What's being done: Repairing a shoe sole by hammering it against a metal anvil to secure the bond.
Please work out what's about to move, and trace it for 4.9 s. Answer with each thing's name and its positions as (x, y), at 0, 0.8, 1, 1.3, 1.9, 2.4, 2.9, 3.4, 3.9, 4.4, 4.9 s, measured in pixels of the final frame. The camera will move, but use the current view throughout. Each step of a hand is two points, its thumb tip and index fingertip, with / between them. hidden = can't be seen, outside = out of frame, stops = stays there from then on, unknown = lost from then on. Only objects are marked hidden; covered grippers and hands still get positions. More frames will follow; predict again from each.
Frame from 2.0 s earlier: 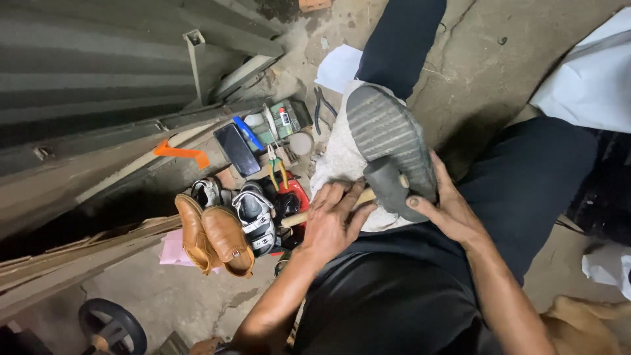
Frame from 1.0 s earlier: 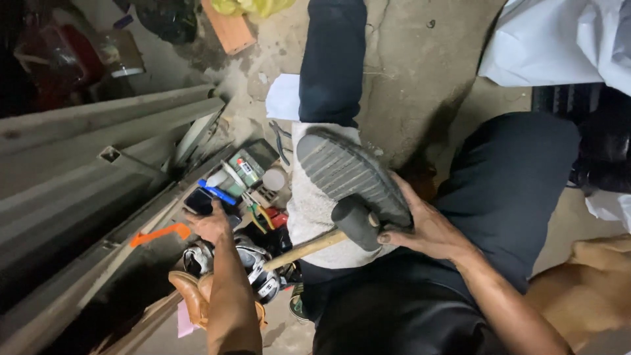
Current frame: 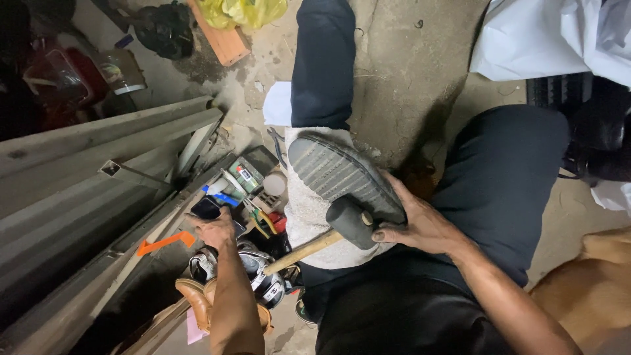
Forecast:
dark shoe with grey ribbed sole: (344, 177) (344, 173) (343, 171) (342, 171) (341, 170) (342, 171) (342, 173) (340, 178) (343, 182) (346, 183) (356, 194)
rubber mallet with wooden handle: (336, 233) (336, 233) (336, 233) (336, 233) (336, 233) (336, 233) (336, 233) (332, 228) (316, 223) (309, 209) (294, 202)
left hand: (224, 211)/(188, 215) (210, 226)/(186, 231) (242, 240)/(236, 238) outside (314, 250)/(317, 232) (279, 232)/(271, 215) (286, 275)/(262, 254) (337, 235)/(315, 208) (325, 232)/(296, 201) (318, 225)/(312, 220) (301, 212)/(299, 212)
right hand: (371, 233)/(375, 167) (371, 231)/(376, 166) (369, 230)/(376, 166) (369, 225)/(374, 165) (373, 225)/(374, 168) (373, 225)/(374, 167) (372, 231)/(371, 170) (362, 188)/(363, 158) (359, 179)/(358, 156) (368, 189)/(370, 159) (366, 192)/(371, 166)

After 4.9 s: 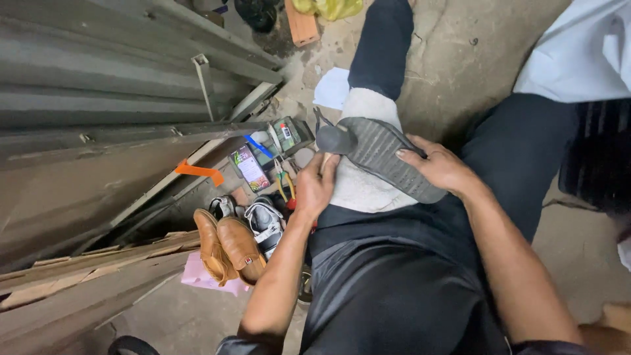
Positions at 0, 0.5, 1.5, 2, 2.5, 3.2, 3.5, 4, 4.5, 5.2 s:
dark shoe with grey ribbed sole: (388, 156) (389, 156) (381, 151) (384, 160) (381, 158) (383, 156) (381, 157) (382, 158) (378, 139) (379, 140)
rubber mallet with wooden handle: (333, 145) (318, 143) (321, 121) (356, 132) (356, 139) (338, 124) (315, 126) (312, 158) (305, 138) (348, 156)
left hand: (337, 155)/(334, 159) (319, 151)/(320, 159) (329, 138)/(321, 156) (355, 144)/(345, 140) (356, 155)/(345, 151) (345, 142)/(341, 146) (320, 141)/(321, 143) (314, 171)/(316, 175) (320, 153)/(318, 158) (350, 169)/(345, 168)
right hand: (400, 149)/(408, 136) (399, 146)/(407, 133) (391, 144)/(395, 133) (391, 147)/(400, 140) (392, 147)/(401, 137) (393, 148)/(404, 138) (394, 149)/(407, 139) (396, 148)/(410, 141) (394, 139)/(404, 137) (389, 138)/(403, 134)

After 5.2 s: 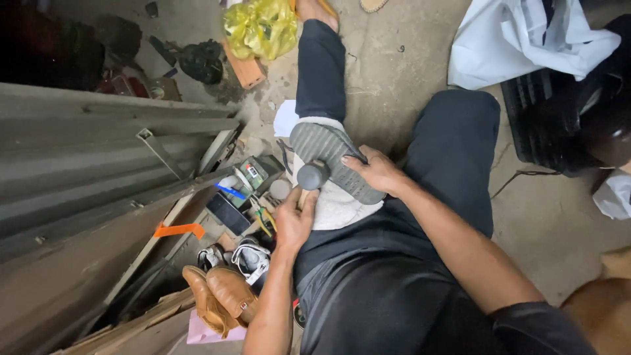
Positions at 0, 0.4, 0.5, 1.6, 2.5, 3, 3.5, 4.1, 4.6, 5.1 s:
dark shoe with grey ribbed sole: (334, 159) (320, 143) (321, 141) (421, 98) (328, 106) (331, 109) (328, 113) (352, 103) (356, 106) (358, 108)
rubber mallet with wooden handle: (311, 180) (300, 165) (290, 173) (276, 218) (301, 145) (312, 164) (293, 170) (296, 164) (312, 170) (288, 173)
left hand: (313, 193)/(309, 192) (300, 179)/(302, 182) (295, 188)/(299, 195) (285, 238)/(294, 247) (287, 158)/(294, 167) (312, 180)/(315, 165) (295, 186)/(299, 176) (299, 181)/(304, 169) (312, 185)/(314, 180) (292, 194)/(299, 199)
right hand: (340, 156)/(357, 147) (332, 142)/(346, 141) (332, 140)/(347, 140) (441, 119)/(432, 119) (339, 112)/(355, 111) (344, 119)/(360, 116) (314, 89)/(333, 78) (353, 79)/(369, 81) (358, 88)/(369, 85) (362, 91)/(377, 86)

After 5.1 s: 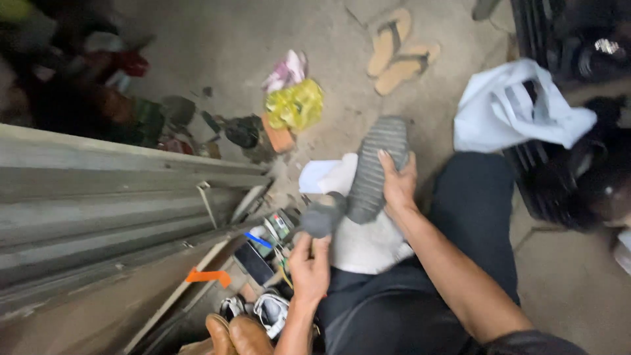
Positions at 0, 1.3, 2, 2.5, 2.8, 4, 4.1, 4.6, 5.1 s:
dark shoe with grey ribbed sole: (379, 168) (380, 171) (386, 176) (380, 179) (380, 187) (371, 212) (370, 213) (377, 227) (384, 221)
rubber mallet with wooden handle: (320, 219) (335, 217) (347, 219) (328, 216) (329, 212) (339, 227) (337, 230) (345, 238) (347, 231)
left hand: (324, 237)/(329, 242) (333, 236)/(333, 230) (347, 235)/(343, 223) (330, 234)/(332, 233) (329, 232)/(331, 237) (333, 244)/(333, 228) (335, 247)/(333, 230) (343, 253)/(342, 238) (345, 246)/(347, 241)
right hand: (383, 154)/(394, 151) (373, 164)/(392, 157) (377, 177)/(401, 171) (408, 152)/(416, 156) (406, 167)/(423, 168) (385, 216)/(385, 191) (381, 217)/(384, 193) (384, 235)/(394, 208) (388, 225)/(397, 196)

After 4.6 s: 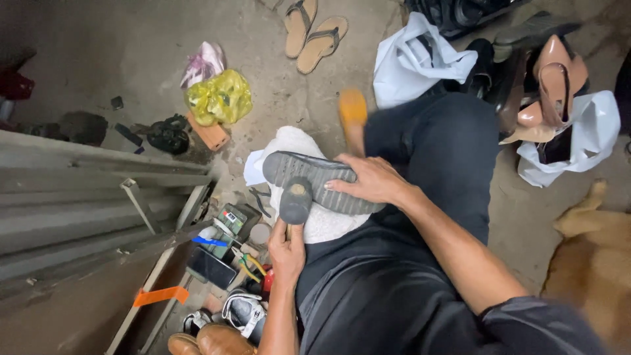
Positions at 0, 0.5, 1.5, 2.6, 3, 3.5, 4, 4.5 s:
dark shoe with grey ribbed sole: (321, 181) (328, 178) (346, 159) (327, 152) (310, 129) (315, 134) (319, 129) (318, 138)
rubber mallet with wooden handle: (295, 205) (295, 197) (309, 164) (301, 173) (261, 153) (287, 165) (296, 172) (282, 165)
left hand: (297, 220)/(293, 206) (296, 210)/(298, 207) (313, 176)/(308, 164) (303, 186)/(301, 195) (271, 163)/(277, 166) (289, 169)/(293, 179) (293, 185)/(293, 198) (289, 179)/(287, 194)
right hand: (329, 184)/(333, 162) (332, 178)/(335, 155) (350, 152)/(352, 149) (329, 148)/(346, 141) (309, 129)/(329, 123) (314, 133)/(337, 127) (315, 138)/(340, 131) (311, 122)/(315, 117)

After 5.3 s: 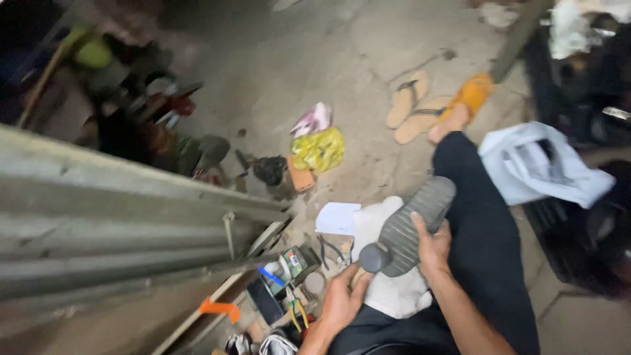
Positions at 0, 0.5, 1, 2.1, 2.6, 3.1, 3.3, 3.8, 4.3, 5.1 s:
dark shoe with grey ribbed sole: (412, 227) (412, 217) (411, 224) (412, 233) (418, 241) (420, 244) (422, 247) (425, 255) (413, 246) (402, 241)
rubber mallet with wooden handle: (372, 260) (354, 249) (361, 254) (362, 251) (370, 254) (367, 253) (367, 252) (368, 254) (349, 238) (356, 236)
left hand: (370, 272)/(369, 263) (354, 264)/(356, 262) (360, 266)/(359, 255) (362, 267)/(363, 261) (369, 267)/(365, 254) (367, 266)/(360, 252) (367, 267)/(360, 253) (368, 268)/(361, 252) (351, 254)/(355, 252) (359, 253)/(361, 255)
right hand: (417, 214)/(427, 214) (415, 207)/(428, 211) (425, 211)/(426, 207) (449, 218)/(453, 215) (464, 229)/(461, 224) (484, 234)/(461, 225) (494, 229)/(462, 224) (447, 243)/(453, 249) (420, 242)/(435, 227) (407, 241)/(420, 229)

